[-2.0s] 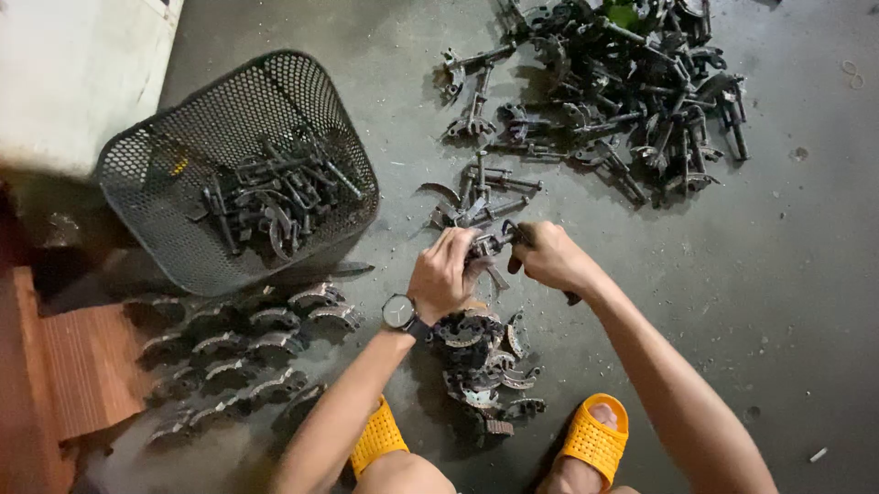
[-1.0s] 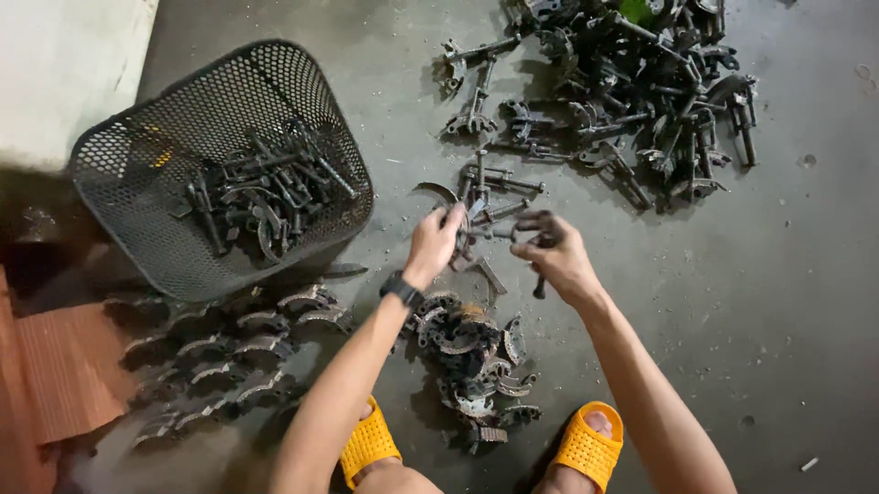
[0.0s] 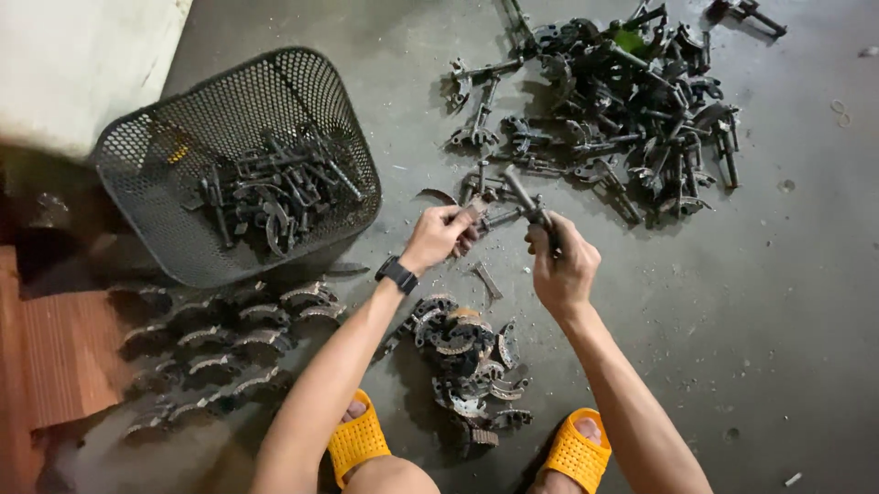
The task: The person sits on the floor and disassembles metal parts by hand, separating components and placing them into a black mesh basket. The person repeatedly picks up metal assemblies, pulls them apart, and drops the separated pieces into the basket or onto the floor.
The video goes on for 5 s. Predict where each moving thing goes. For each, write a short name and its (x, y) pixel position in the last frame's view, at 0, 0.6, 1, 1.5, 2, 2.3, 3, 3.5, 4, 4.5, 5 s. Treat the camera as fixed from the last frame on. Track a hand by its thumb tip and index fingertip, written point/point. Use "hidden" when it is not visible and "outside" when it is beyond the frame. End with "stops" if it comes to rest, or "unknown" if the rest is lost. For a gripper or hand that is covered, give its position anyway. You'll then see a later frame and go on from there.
steel loop clamp with bolt: (536, 213) (568, 209) (608, 183) (601, 156) (549, 238) (581, 243) (551, 260) (539, 230) (525, 264) (577, 240) (537, 219)
curved brake shoe: (470, 215) (471, 202) (467, 268) (454, 359) hidden hidden hidden hidden hidden hidden hidden
steel loop clamp with bolt: hidden hidden hidden (595, 150) (520, 235) (488, 259) (487, 250) (472, 224) (471, 263) (489, 202) (497, 177)
curved brake shoe: hidden hidden hidden (592, 147) (509, 237) (441, 254) (458, 282) (431, 230) (444, 252) (470, 217) (468, 203)
left hand: (473, 213)/(477, 225) (459, 221)/(459, 204) (458, 286)/(469, 274) (468, 400)/(472, 360) (500, 250)/(483, 202) (461, 259)/(467, 257) (481, 304)/(469, 245) (413, 204)/(438, 229) (467, 249)/(451, 262) (482, 232)/(471, 220) (471, 210)/(459, 209)
right hand: (537, 223)/(541, 213) (566, 206)/(564, 206) (595, 180)/(589, 177) (587, 162)/(603, 154) (527, 243)/(528, 206) (560, 223)/(549, 206) (521, 248)/(527, 256) (534, 217)/(541, 200) (500, 270)/(503, 241) (591, 210)/(576, 221) (533, 241)/(537, 249)

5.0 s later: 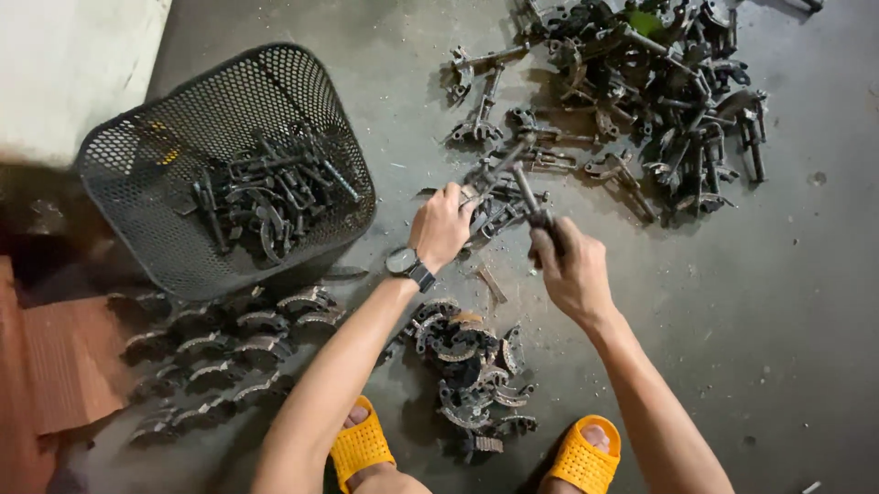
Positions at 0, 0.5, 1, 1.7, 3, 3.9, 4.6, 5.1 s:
steel loop clamp with bolt: (537, 213) (511, 200) (532, 205) (526, 224) (542, 210) (516, 202) (521, 198) (502, 226)
steel loop clamp with bolt: (497, 169) (505, 172) (510, 175) (524, 178) (494, 187) (485, 196) (477, 184) (512, 183)
curved brake shoe: (467, 196) (477, 196) (482, 193) (481, 202) (465, 206) (472, 217) (470, 207) (462, 229)
left hand: (471, 203)/(458, 202) (480, 197)/(468, 191) (488, 201)/(476, 185) (480, 212)/(477, 190) (474, 203)/(452, 208) (476, 218)/(467, 215) (469, 211)/(471, 223) (463, 214)/(464, 229)
right hand: (533, 236)/(538, 244) (516, 213)/(529, 215) (526, 219)/(537, 218) (516, 226)/(527, 231) (540, 231)/(540, 234) (517, 221)/(521, 225) (521, 214)/(528, 225) (509, 226)/(516, 229)

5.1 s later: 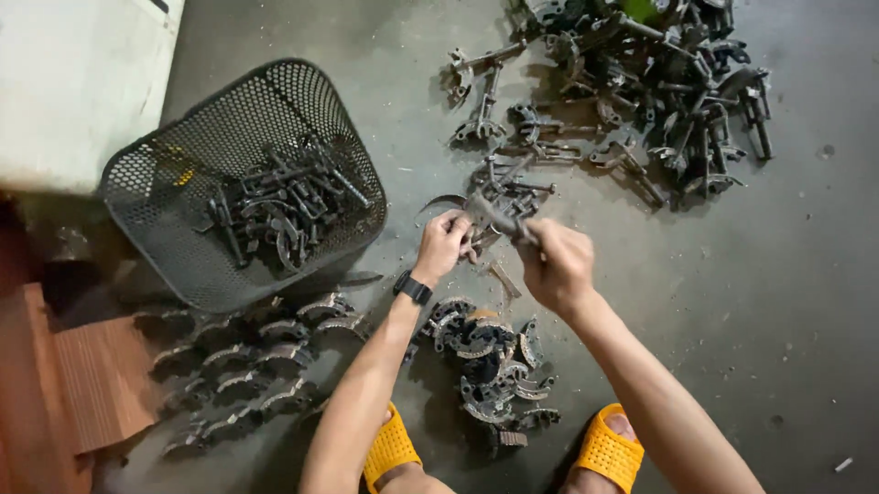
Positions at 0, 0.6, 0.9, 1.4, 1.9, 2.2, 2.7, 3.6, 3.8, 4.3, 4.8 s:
steel loop clamp with bolt: (508, 225) (634, 202) (650, 184) (632, 223) (623, 167) (570, 252) (560, 242) (557, 221) (513, 251) (551, 226) (570, 236)
curved brake shoe: (470, 231) (466, 188) (472, 242) (485, 369) hidden hidden hidden hidden hidden hidden hidden
steel loop clamp with bolt: (641, 178) (635, 173) (632, 170) (628, 175) (508, 232) (425, 206) (465, 228) (476, 240) (476, 253) (507, 222) (504, 195)
curved brake shoe: (614, 155) (615, 161) (615, 164) (609, 170) (450, 257) (392, 241) (423, 248) (432, 259) (443, 257) (473, 232) (470, 210)
left hand: (470, 216)/(472, 231) (464, 205)/(471, 204) (461, 268)/(462, 254) (498, 417)/(498, 370) (439, 223)/(478, 236) (407, 239)/(409, 234) (450, 248)/(437, 228) (424, 235)/(435, 250) (454, 242)/(445, 257) (471, 208)/(474, 236) (474, 205)/(477, 222)
right hand: (514, 225)/(522, 227) (629, 162)/(630, 166) (642, 191)/(647, 185) (624, 199)/(623, 210) (587, 176)/(585, 171) (553, 235)/(552, 237) (534, 228)/(534, 243) (539, 216)/(542, 211) (523, 251)/(498, 221) (530, 239)/(559, 210) (561, 254)/(552, 254)

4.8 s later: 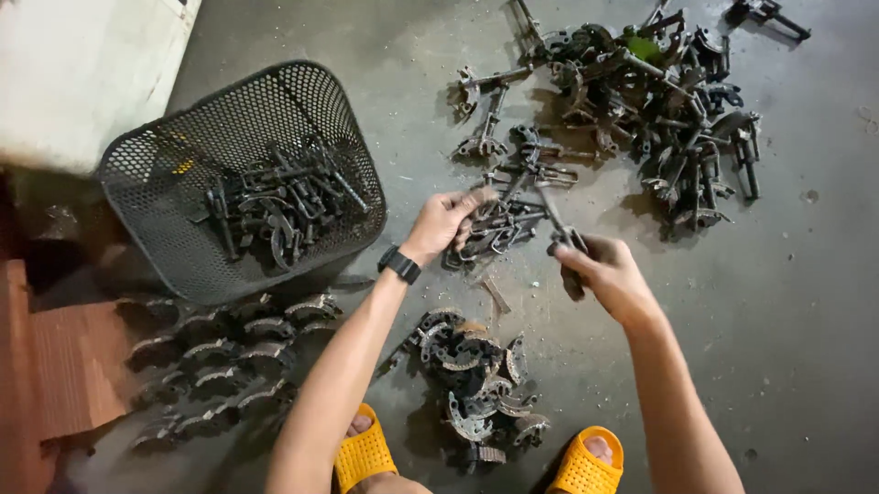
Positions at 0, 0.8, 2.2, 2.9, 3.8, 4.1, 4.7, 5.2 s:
steel loop clamp with bolt: (567, 237) (597, 239) (582, 263) (576, 263) (569, 269) (569, 267) (570, 266) (562, 219)
curved brake shoe: (471, 207) (459, 365) hidden hidden hidden hidden hidden hidden
bunch of steel clamps: (497, 226) (497, 226) (494, 200) (311, 180) (300, 203) stops
thin curved metal strip: (449, 205) (449, 205) (449, 205) (449, 205) (449, 205) (452, 215) (477, 256) (500, 220)
flat metal strip with flared ends: hidden hidden hidden (456, 252) (456, 252) (456, 252) (461, 264) (486, 227)
steel loop clamp with bolt: hidden hidden hidden (475, 219) (475, 219) (475, 219) (475, 219) (475, 201)
left hand: (475, 203)/(477, 220) (454, 395)/(465, 364) (504, 228)/(492, 194) (358, 201)/(314, 110) (405, 302)/(408, 293) (452, 236)/(456, 231) (449, 260)/(455, 253) (478, 237)/(479, 219)
right hand: (558, 254)/(549, 254) (581, 224)/(578, 217) (560, 257)/(562, 257) (557, 251)/(563, 253) (557, 254)/(574, 234) (561, 255)/(577, 226) (560, 254)/(577, 228) (537, 225)/(531, 212)

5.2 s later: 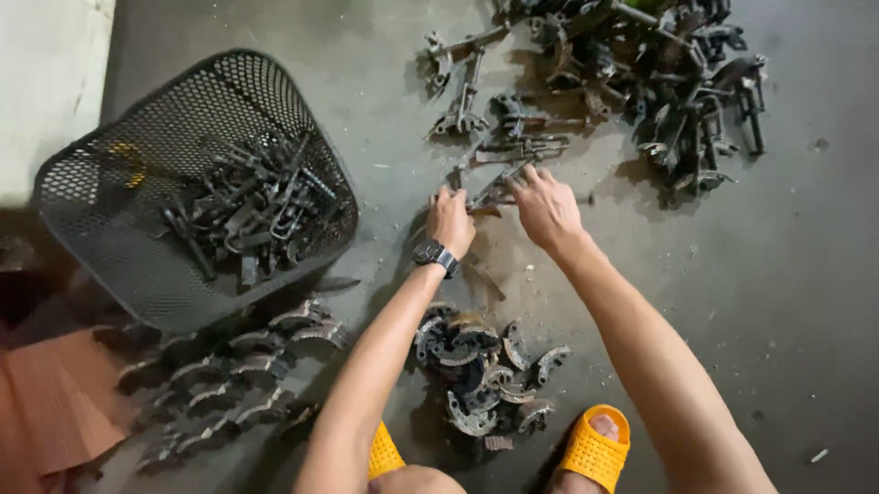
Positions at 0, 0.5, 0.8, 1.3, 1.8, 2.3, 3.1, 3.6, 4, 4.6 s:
steel loop clamp with bolt: (552, 195) (534, 221) (472, 168) (542, 140) (552, 158) (525, 204) (503, 164) (474, 132) (508, 113) (542, 187)
thin curved metal strip: (481, 211) (473, 235) (264, 202) hidden hidden hidden hidden hidden hidden hidden
flat metal strip with flared ends: (470, 211) (455, 243) (235, 217) hidden hidden hidden hidden hidden hidden hidden
steel loop clamp with bolt: (457, 181) (457, 244) (239, 181) hidden hidden hidden hidden hidden hidden hidden
steel loop clamp with bolt: (500, 185) (535, 213) (379, 182) hidden hidden hidden hidden hidden hidden hidden
steel loop clamp with bolt: (519, 152) (519, 152) (519, 152) (519, 152) (519, 143) (515, 178) hidden hidden hidden hidden
steel loop clamp with bolt: (549, 122) (549, 122) (549, 122) (549, 122) (549, 122) (549, 122) (549, 122) (533, 114) (517, 105) (518, 169)
curved brake shoe: (505, 111) (505, 111) (505, 111) (505, 111) (505, 111) (505, 111) (505, 111) (501, 105) (497, 100) (518, 158)
black mesh basket: (198, 191) (198, 191) (198, 191) (198, 191) (198, 191) (198, 191) (191, 178) (196, 179) (187, 178) (189, 172)
left hand: (464, 218)/(463, 198) (473, 248)/(461, 242) (291, 214)/(288, 195) (425, 259)/(422, 244) (488, 291)/(491, 281) (476, 294)/(476, 292) (328, 238)/(299, 247) (341, 247)/(304, 249) (334, 244)/(299, 250) (354, 249)/(335, 228)
right hand: (525, 203)/(519, 188) (526, 222)/(544, 226) (409, 144)/(429, 153) (525, 143)/(535, 142) (526, 150)/(536, 134) (520, 194)/(534, 202) (480, 167)/(469, 154) (432, 122)/(435, 128) (494, 121)/(489, 101) (516, 174)/(531, 177)

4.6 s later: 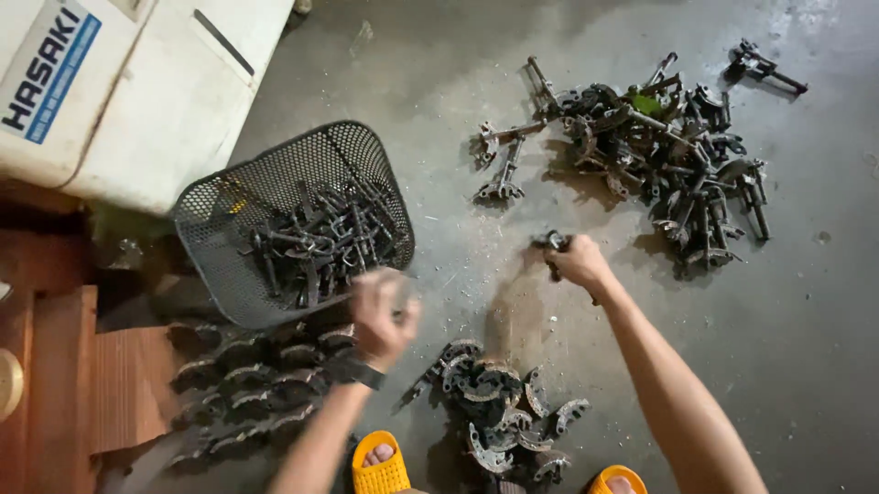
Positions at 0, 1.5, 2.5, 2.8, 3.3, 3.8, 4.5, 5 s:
steel loop clamp with bolt: (574, 266) (542, 297) (548, 317) (586, 297) (558, 265) (562, 261) (688, 249) (627, 280)
steel loop clamp with bolt: (552, 250) (486, 291) (497, 311) (507, 297) (535, 257) (532, 263) stops
curved brake shoe: (552, 242) (461, 291) (484, 296) (476, 287) (502, 276) (516, 258) (484, 370) (485, 404)
brake shoe and clamp assembly: hidden hidden hidden hidden hidden hidden (680, 231) (606, 274)
left hand: (417, 296)/(402, 278) (475, 294)/(457, 284) (496, 287)/(486, 303) (494, 297)/(478, 299) (508, 274)/(505, 290) (515, 269)/(520, 270) (482, 393)/(491, 378) (491, 431)/(487, 402)
right hand: (551, 253)/(564, 257) (525, 287)/(530, 295) (518, 325)/(522, 315) (573, 270)/(565, 282) (555, 286)/(556, 298) (563, 274)/(562, 271) (671, 252)/(665, 225) (600, 277)/(601, 253)

